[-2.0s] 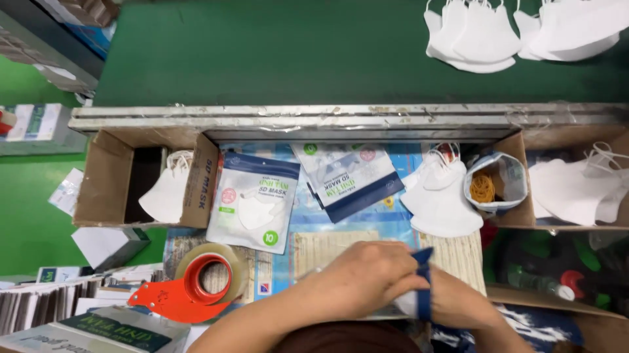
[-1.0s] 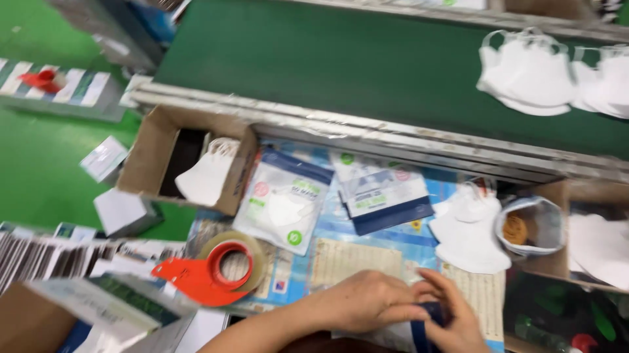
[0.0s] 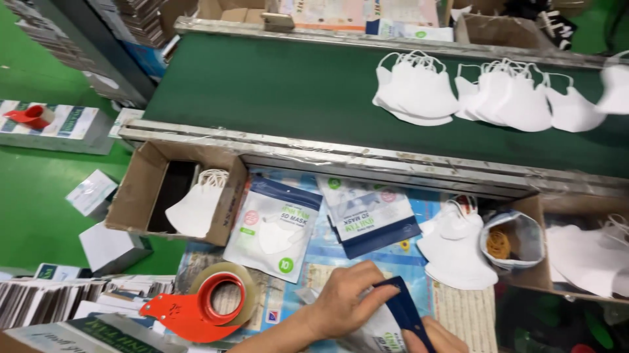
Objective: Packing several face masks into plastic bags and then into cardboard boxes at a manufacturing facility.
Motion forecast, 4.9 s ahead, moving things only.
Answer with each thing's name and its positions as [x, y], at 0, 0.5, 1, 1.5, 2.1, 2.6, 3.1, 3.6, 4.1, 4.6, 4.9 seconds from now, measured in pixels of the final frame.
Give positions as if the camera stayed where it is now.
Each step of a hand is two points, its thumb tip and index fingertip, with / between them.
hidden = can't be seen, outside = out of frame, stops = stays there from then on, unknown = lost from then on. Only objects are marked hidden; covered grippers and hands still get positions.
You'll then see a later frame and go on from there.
white and navy mask bag: [381, 326] [348, 280] [276, 217] [254, 217] stops
stack of white face masks: [416, 91] [416, 91] [416, 91] [416, 91] [350, 88] [348, 249] [365, 304] [372, 326] [377, 325] [431, 262] [418, 265]
white and navy mask bag: [370, 216] [370, 216] [370, 216] [370, 216] [370, 216] [370, 216] [370, 216] [370, 216] [370, 216] [351, 203] [350, 206]
left hand: [393, 296]/[385, 291] [336, 262]/[329, 244] [310, 237]/[305, 215] [340, 247]/[318, 219] [341, 253]/[320, 220] [344, 265]/[348, 251] [335, 302]/[357, 280] [360, 329]/[375, 312] [359, 303]/[372, 289] [361, 239]/[362, 233] [360, 236]/[363, 226]
right hand: [407, 332]/[411, 324] [433, 308]/[426, 297] [536, 238]/[560, 229] [347, 114]/[368, 61] [385, 113]/[372, 85] [372, 289]/[381, 242] [368, 295]/[373, 263] [372, 316]/[378, 280] [379, 313]/[380, 275] [402, 271]/[400, 257] [391, 271]/[395, 254]

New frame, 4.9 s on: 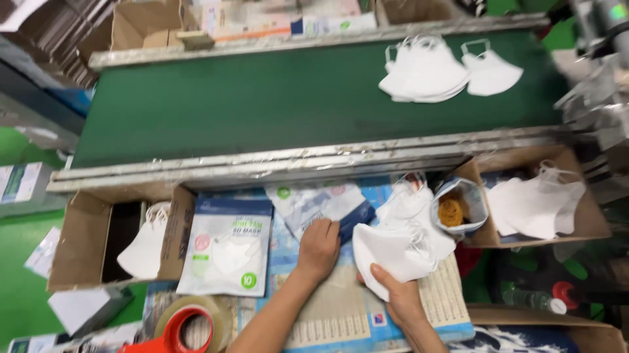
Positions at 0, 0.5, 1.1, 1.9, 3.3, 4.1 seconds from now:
stack of white face masks: [395, 253] [385, 260] [375, 281] hidden hidden hidden
white and navy mask bag: [322, 208] [323, 210] [350, 269] [386, 325] [236, 238] [235, 230]
left hand: [337, 235]/[339, 225] [347, 246]/[343, 240] [384, 303]/[377, 283] [387, 310]/[377, 306] [244, 232]/[231, 211] [323, 250]/[315, 241]
right hand: [374, 263]/[375, 245] [367, 266]/[364, 249] [384, 291]/[376, 260] [404, 308]/[399, 295] [432, 121]/[492, 82] [419, 89]/[419, 69]

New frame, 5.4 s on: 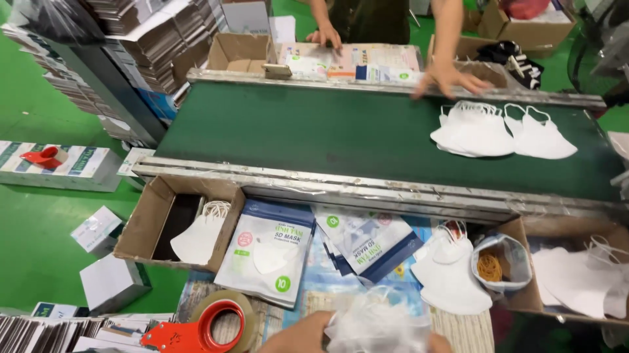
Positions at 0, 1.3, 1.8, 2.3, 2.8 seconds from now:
stack of white face masks: [376, 327] [379, 338] outside [391, 352] [456, 285]
white and navy mask bag: [369, 242] [369, 242] [369, 242] [369, 242] [355, 252]
left hand: [338, 344]/[366, 311] outside/[362, 339] outside [373, 348]/[384, 334] [375, 285]/[378, 279]
right hand: outside/[379, 341] outside/[382, 335] outside/[378, 328] [391, 346]/[386, 306] [434, 288]/[447, 275]

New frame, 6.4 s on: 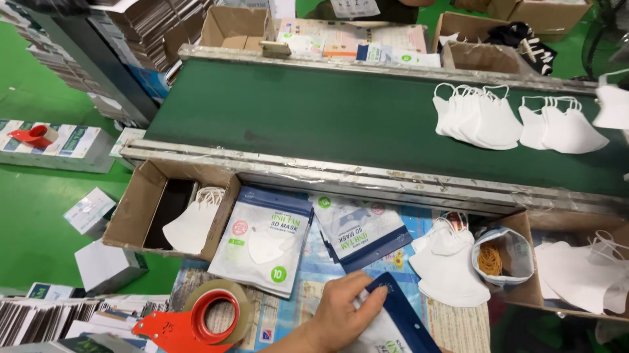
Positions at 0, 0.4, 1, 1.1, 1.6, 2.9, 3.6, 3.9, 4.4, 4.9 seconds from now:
white and navy mask bag: [383, 324] [363, 289] [264, 236] [265, 231] stops
stack of white face masks: [562, 128] [562, 128] [562, 128] [562, 128] [562, 128] [562, 128] [562, 128] [562, 128] [474, 101] [386, 267]
white and navy mask bag: [362, 230] [362, 230] [362, 230] [362, 230] [363, 221] [373, 234] [377, 224] stops
left hand: [384, 296]/[378, 292] [348, 273]/[319, 243] [277, 244]/[272, 228] [310, 258]/[306, 241] [379, 269]/[362, 215] [362, 257]/[341, 227] [347, 249]/[330, 228] [345, 248]/[331, 229] [354, 253]/[339, 237] [371, 281]/[367, 246]

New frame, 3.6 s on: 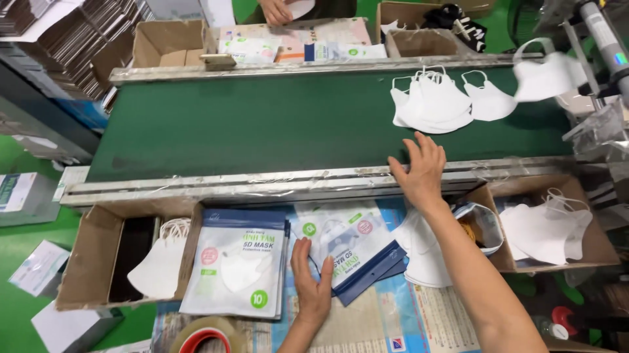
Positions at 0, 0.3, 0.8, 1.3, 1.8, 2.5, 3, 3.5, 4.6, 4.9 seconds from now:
stack of white face masks: [432, 103] [432, 103] [422, 99] [370, 276] [376, 297] [386, 322] outside [438, 283] [447, 308] [410, 298]
white and navy mask bag: [349, 248] [349, 248] [349, 248] [349, 248] [349, 248] [349, 248] [349, 248] [362, 242] [398, 255] [392, 274]
left hand: [329, 261]/[308, 242] [326, 259]/[308, 243] [336, 263]/[318, 249] [359, 290]/[348, 254] [360, 314]/[354, 292] outside/[366, 323] outside/[393, 332] [367, 282]/[370, 271] [403, 305]/[395, 288] [414, 315]/[401, 299]
right hand: [391, 161]/[406, 141] [353, 154]/[363, 118] [418, 124]/[418, 107] [402, 290]/[400, 261] [399, 330]/[403, 282] outside/[402, 318] [390, 349]/[386, 310] [421, 296]/[409, 287] [400, 311]/[402, 292] [395, 304]/[399, 267]

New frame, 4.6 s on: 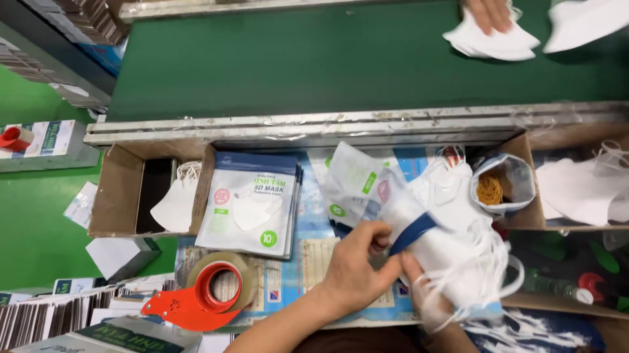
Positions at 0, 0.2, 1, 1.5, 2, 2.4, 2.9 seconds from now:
stack of white face masks: [452, 257] [407, 245] hidden hidden hidden hidden hidden
white and navy mask bag: [378, 199] [380, 219] [392, 288] [392, 287] [381, 316] [277, 247] [247, 217]
left hand: [398, 251]/[390, 234] [409, 261]/[398, 245] [427, 283]/[426, 263] [416, 272]/[416, 262] [397, 270]/[396, 256] [275, 210]/[250, 184] [243, 213]/[221, 200]
right hand: [403, 256]/[409, 238] [396, 249]/[405, 213] [409, 297]/[402, 277] [425, 276]/[425, 268] [445, 311]/[444, 298] [343, 211]/[339, 213] [271, 218]/[281, 200]

